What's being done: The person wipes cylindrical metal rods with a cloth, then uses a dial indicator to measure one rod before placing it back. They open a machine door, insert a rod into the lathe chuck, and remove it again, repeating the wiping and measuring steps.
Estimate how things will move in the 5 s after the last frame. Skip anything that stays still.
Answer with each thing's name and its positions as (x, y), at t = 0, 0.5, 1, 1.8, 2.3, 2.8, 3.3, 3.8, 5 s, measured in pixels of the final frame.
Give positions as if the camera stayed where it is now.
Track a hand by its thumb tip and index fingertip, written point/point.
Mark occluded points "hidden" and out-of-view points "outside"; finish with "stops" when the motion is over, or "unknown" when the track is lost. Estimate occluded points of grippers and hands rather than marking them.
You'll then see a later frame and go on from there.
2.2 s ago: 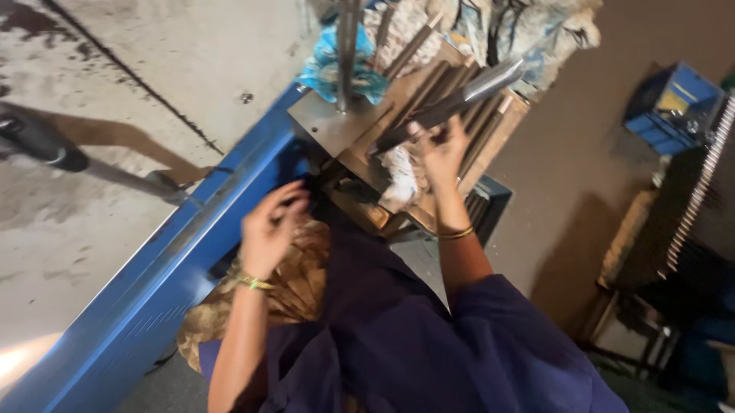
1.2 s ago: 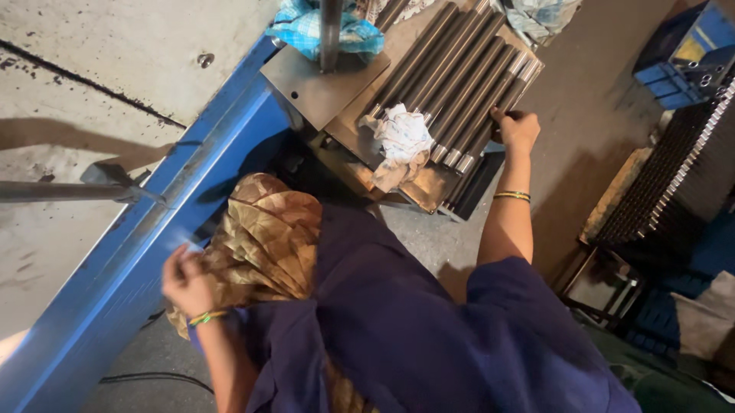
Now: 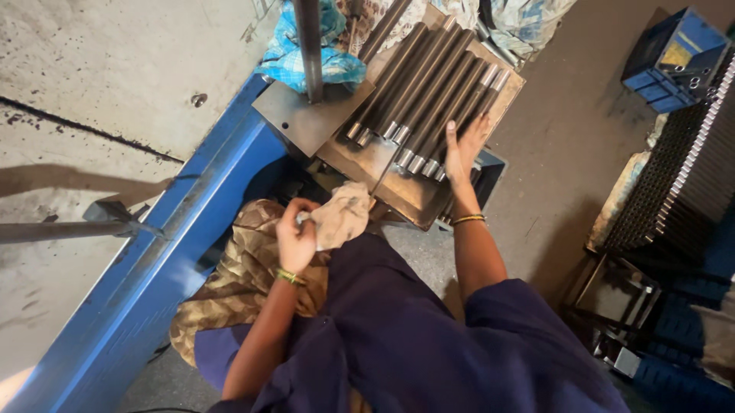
stained white rag: (342, 215) (298, 254) (300, 261) (305, 257) (315, 257) (330, 247) (351, 226) (418, 187) (405, 221)
dark hollow metal rod: (448, 112) (448, 112) (441, 125) (455, 118) (419, 185) (425, 187) (453, 184) (533, 184) (387, 183)
left hand: (304, 223)/(313, 211) (270, 267)/(267, 259) (273, 276)/(270, 269) (279, 274)/(277, 265) (289, 270)/(289, 257) (303, 258)/(308, 247) (322, 234)/(328, 223) (409, 215)/(412, 198) (241, 287)/(244, 278)
right hand: (450, 123)/(484, 113) (500, 118)/(509, 111) (462, 73)/(478, 62) (485, 63)/(511, 51) (433, 159)/(445, 129) (429, 170)/(450, 143) (453, 164)/(480, 136) (526, 160)/(583, 136) (393, 137)/(395, 88)

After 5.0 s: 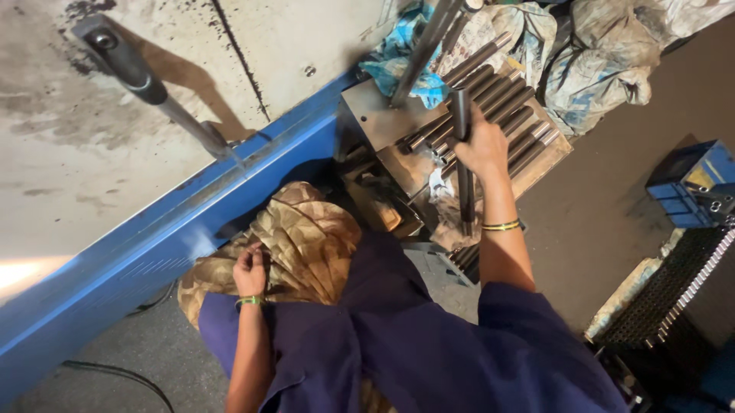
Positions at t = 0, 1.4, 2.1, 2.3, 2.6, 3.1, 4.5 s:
dark hollow metal rod: (464, 163) (441, 158) stops
blue checked cloth: (404, 60) (404, 60) (406, 62) (424, 46) (526, 59) (342, 206) (349, 200)
left hand: (259, 243)/(262, 236) (262, 248)/(260, 239) (262, 256)/(261, 246) (268, 255)/(265, 245) (260, 252)/(259, 242) (377, 237)/(312, 171) (367, 226)/(356, 195)
right hand: (454, 142)/(470, 99) (471, 165)/(494, 140) (403, 61)/(428, 10) (432, 21)/outside (526, 33)/(554, 9) (337, 213)/(334, 181) (385, 171)/(369, 164)

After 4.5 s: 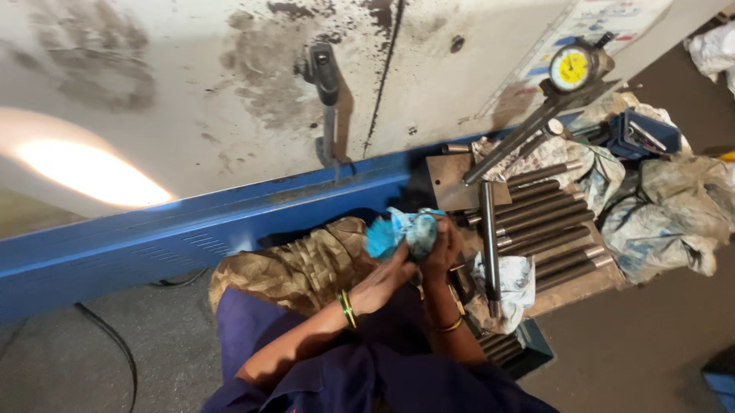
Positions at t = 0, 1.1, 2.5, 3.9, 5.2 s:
blue checked cloth: (404, 234) (486, 145) stops
left hand: (408, 265)/(406, 239) (333, 133)/(332, 137) (350, 125)/(347, 119) stops
right hand: (441, 224)/(428, 215) (484, 134)/(499, 123) (314, 218)/(315, 212) (337, 218)/(334, 212) (339, 228)/(333, 222)

